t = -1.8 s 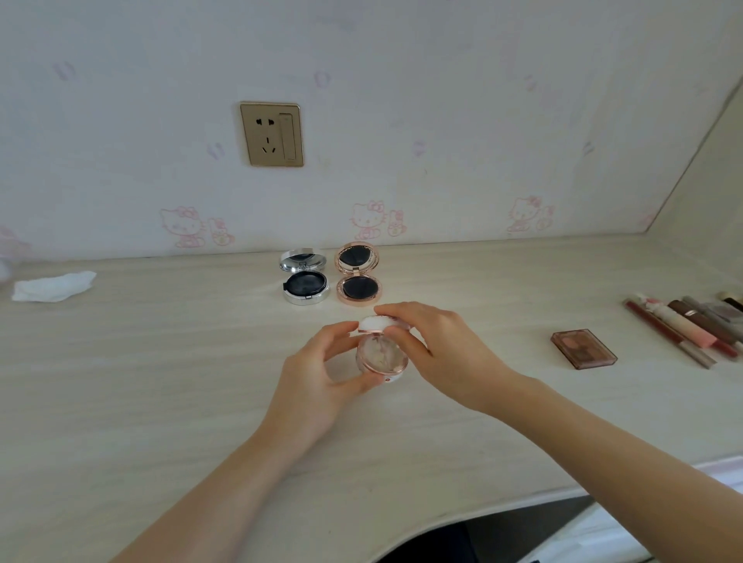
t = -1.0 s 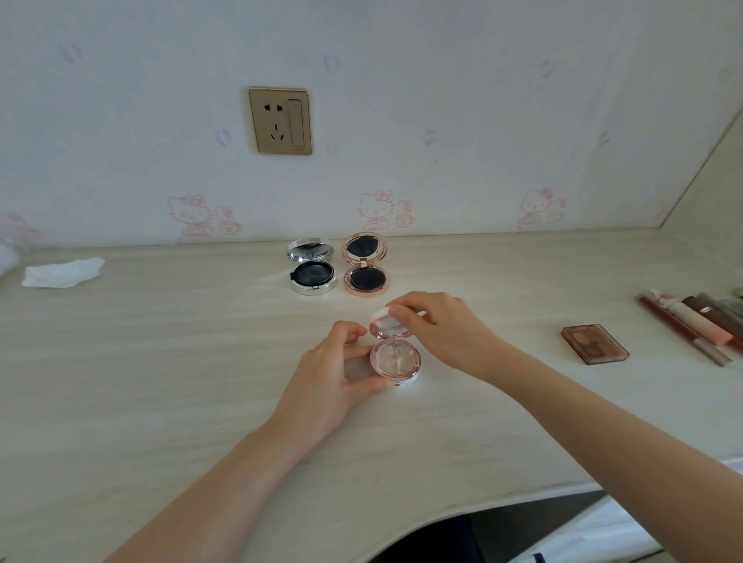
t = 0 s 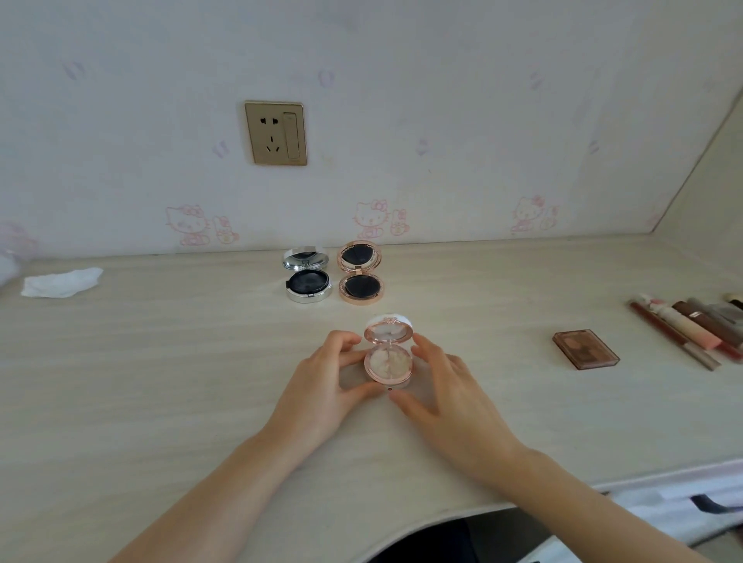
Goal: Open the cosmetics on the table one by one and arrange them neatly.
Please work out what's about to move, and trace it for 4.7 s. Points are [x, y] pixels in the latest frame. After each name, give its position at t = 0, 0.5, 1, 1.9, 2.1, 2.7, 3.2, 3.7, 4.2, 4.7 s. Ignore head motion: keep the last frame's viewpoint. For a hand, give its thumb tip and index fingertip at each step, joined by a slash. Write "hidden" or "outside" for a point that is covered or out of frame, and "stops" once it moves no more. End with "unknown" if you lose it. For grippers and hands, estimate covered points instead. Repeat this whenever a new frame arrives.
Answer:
white and pink round compact: [389, 358] [412, 322] [425, 291] [413, 273] stops
brown four-shade eyeshadow palette: [585, 349] [585, 349] [585, 349] [585, 349] [585, 349] [585, 349] [587, 349] [588, 349] [564, 326] [494, 294]
left hand: [388, 383]/[359, 341] [415, 346]/[394, 315] [422, 309]/[415, 278] [423, 309]/[414, 277] [423, 310]/[414, 275] [421, 308]/[414, 274] [505, 332]/[504, 307] [589, 359]/[567, 326] [578, 335]/[545, 297] [480, 281]/[483, 279]
right hand: [390, 389]/[406, 329] [414, 342]/[431, 298] [428, 308]/[442, 275] [420, 290]/[422, 271] [420, 289]/[422, 270] [433, 291]/[438, 266] [552, 326]/[536, 302] [611, 369]/[592, 317] [593, 341]/[566, 309] [501, 302]/[489, 277]

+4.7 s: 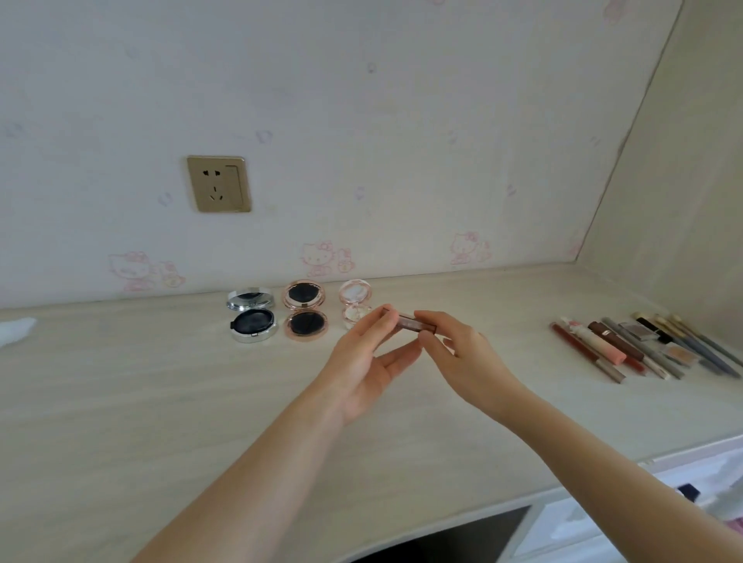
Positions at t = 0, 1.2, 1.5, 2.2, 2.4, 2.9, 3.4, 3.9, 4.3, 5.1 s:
brown four-shade eyeshadow palette: [414, 325] [266, 373] [269, 376] [262, 376] [255, 384] [248, 392] [246, 393] [247, 393] [245, 391] [245, 361]
left hand: [398, 314]/[405, 312] [254, 372]/[278, 356] [256, 375]/[283, 359] [239, 378]/[242, 352] [239, 386]/[240, 362] [232, 421]/[228, 393] [232, 421]/[229, 398] [236, 419]/[230, 397] [233, 414]/[232, 393] [224, 382]/[237, 353]
right hand: [422, 332]/[412, 310] [262, 398]/[260, 350] [273, 385]/[259, 353] [287, 335]/[272, 340] [279, 345]/[264, 351] [267, 352]/[257, 358] [257, 349]/[252, 359] [261, 352]/[253, 346] [263, 394]/[273, 366] [261, 371]/[258, 351]

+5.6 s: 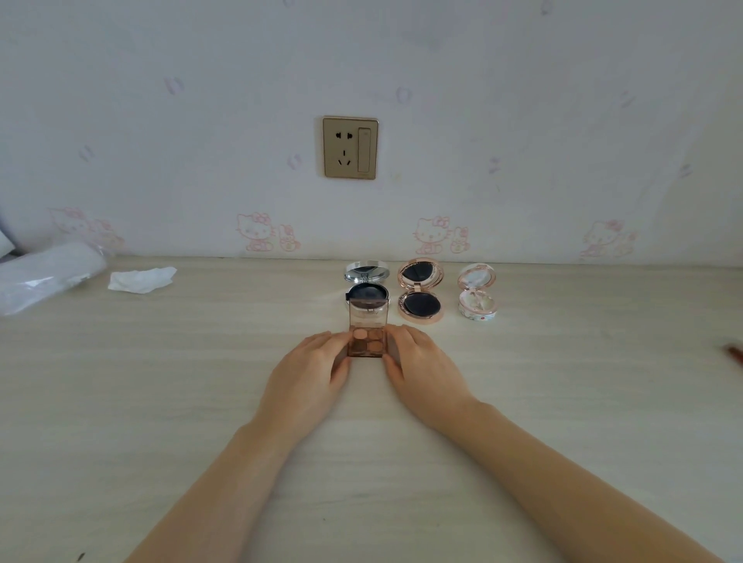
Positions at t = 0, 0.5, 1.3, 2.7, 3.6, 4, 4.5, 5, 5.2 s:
pink eyeshadow in clear square case: hidden hidden outside outside [673, 331] [550, 328] [463, 369] [455, 369] [454, 368]
left hand: [346, 355]/[355, 331] [416, 382]/[426, 362] outside outside [653, 313]/[655, 319] [525, 314]/[543, 320] [443, 354]/[465, 358] [428, 356]/[454, 360] [432, 357]/[455, 356]
right hand: [387, 351]/[383, 328] [451, 374]/[445, 339] outside outside [674, 331]/[665, 296] [545, 347]/[544, 300] [444, 392]/[453, 340] [437, 386]/[436, 335] [439, 385]/[440, 340]

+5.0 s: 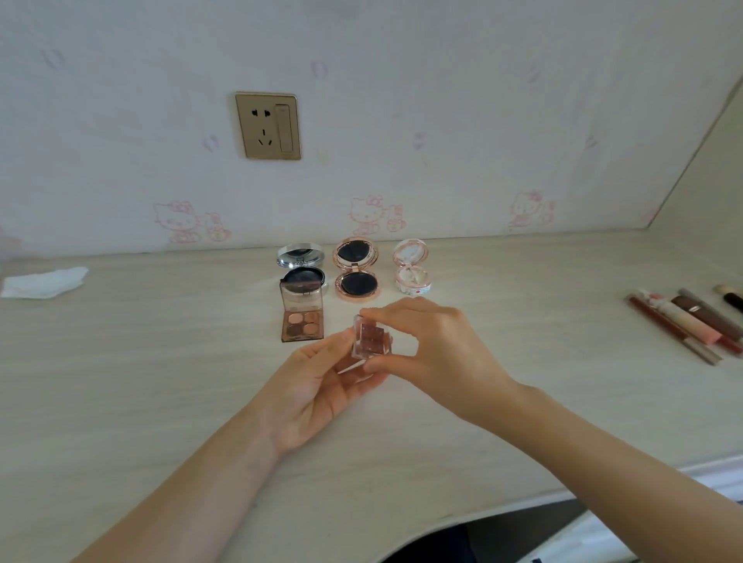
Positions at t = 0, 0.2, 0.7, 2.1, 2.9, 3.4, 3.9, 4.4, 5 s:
pink eyeshadow in clear square case: [371, 339] [371, 338] [375, 342] [371, 347] [383, 356] [383, 367] [384, 366] [383, 367] [370, 336]
left hand: [353, 331]/[380, 332] [357, 332]/[381, 329] [359, 340]/[376, 324] [357, 334]/[378, 326] [369, 360]/[366, 346] [374, 381]/[375, 376] [374, 380]/[375, 376] [376, 380]/[375, 375] [355, 341]/[358, 341]
right hand: [362, 359]/[359, 310] [365, 359]/[364, 315] [372, 361]/[362, 316] [367, 362]/[361, 322] [398, 322]/[385, 318] [388, 332]/[375, 328] [388, 333]/[377, 327] [396, 382]/[391, 350] [385, 344]/[379, 327]

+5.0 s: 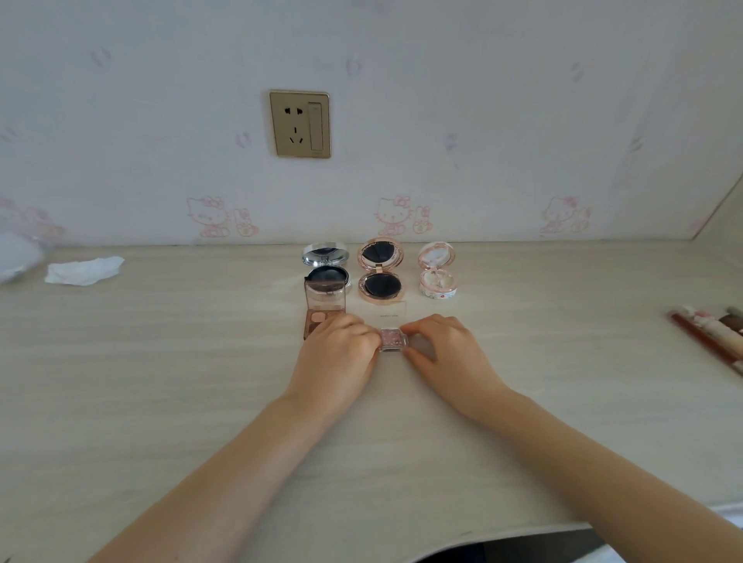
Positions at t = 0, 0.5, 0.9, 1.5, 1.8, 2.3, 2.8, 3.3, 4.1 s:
pink eyeshadow in clear square case: [392, 339] [387, 324] stops
left hand: [378, 343]/[381, 343] [363, 349]/[367, 340] [366, 346]/[367, 338] [433, 356]/[441, 342] [549, 380]/[561, 363] outside outside outside outside
right hand: [408, 347]/[402, 330] [403, 330]/[397, 317] [403, 328]/[397, 317] [489, 352]/[480, 320] [610, 376]/[601, 340] outside outside outside outside

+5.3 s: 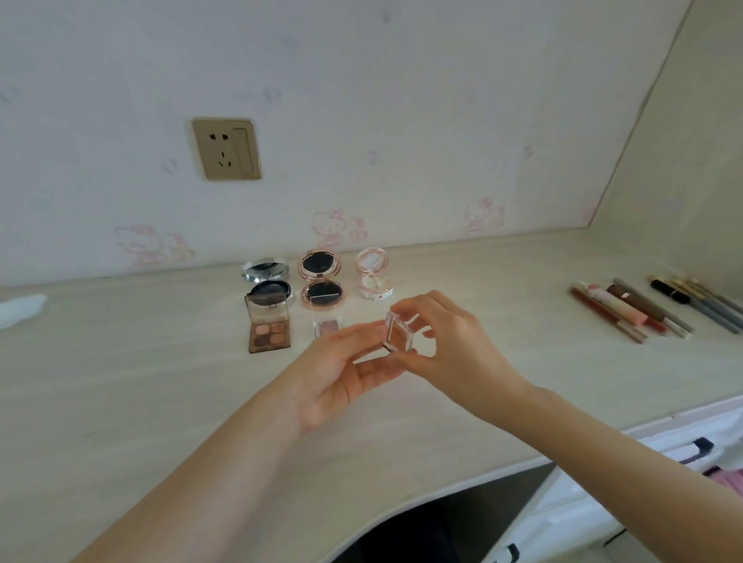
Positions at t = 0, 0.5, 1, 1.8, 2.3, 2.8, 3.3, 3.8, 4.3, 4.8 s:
orange eyeshadow in clear square case: [398, 334] [379, 344] [382, 351] [389, 370] [388, 369] [388, 368] [388, 368] [393, 334] [393, 322] [392, 322]
left hand: [392, 330]/[407, 329] [370, 343]/[385, 337] [369, 345]/[382, 334] [379, 380]/[380, 371] [380, 380]/[380, 371] [380, 381]/[380, 370] [381, 378]/[381, 371] [384, 345]/[380, 343] [384, 339]/[382, 335] [381, 335]/[381, 331]
right hand: [387, 352]/[390, 311] [380, 356]/[371, 324] [408, 315]/[387, 313] [392, 334]/[376, 339] [392, 341]/[373, 337] [404, 342]/[395, 341] [400, 380]/[402, 350] [407, 341]/[407, 323] [410, 327]/[405, 317] [409, 328]/[402, 313]

